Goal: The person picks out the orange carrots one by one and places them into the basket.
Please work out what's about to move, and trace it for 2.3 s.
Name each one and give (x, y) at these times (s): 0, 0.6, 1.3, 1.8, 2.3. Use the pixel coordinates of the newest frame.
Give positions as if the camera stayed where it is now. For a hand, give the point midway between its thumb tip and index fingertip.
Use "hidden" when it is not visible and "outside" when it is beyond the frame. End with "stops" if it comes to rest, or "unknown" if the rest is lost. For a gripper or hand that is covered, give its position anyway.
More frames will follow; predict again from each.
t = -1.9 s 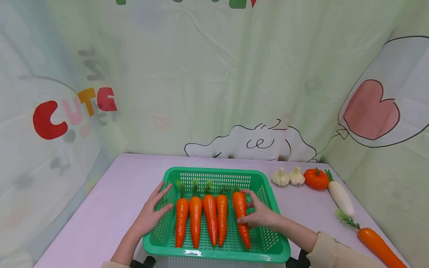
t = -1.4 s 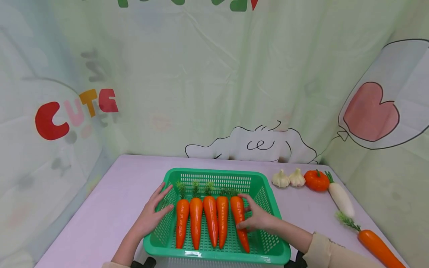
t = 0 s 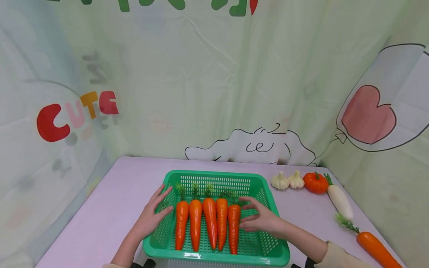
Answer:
right hand: (249, 209) (259, 206) (282, 203) (306, 208) (326, 213)

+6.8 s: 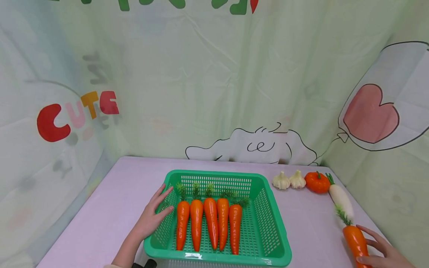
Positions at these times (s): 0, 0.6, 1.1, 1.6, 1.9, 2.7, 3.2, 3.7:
orange carrot with green top: (358, 249) (343, 238) (323, 231) (300, 223) (289, 220) (259, 216) (250, 220) hidden
right hand: (363, 236) (350, 219) (328, 211) (307, 204) (296, 202) (266, 199) (256, 205) unknown

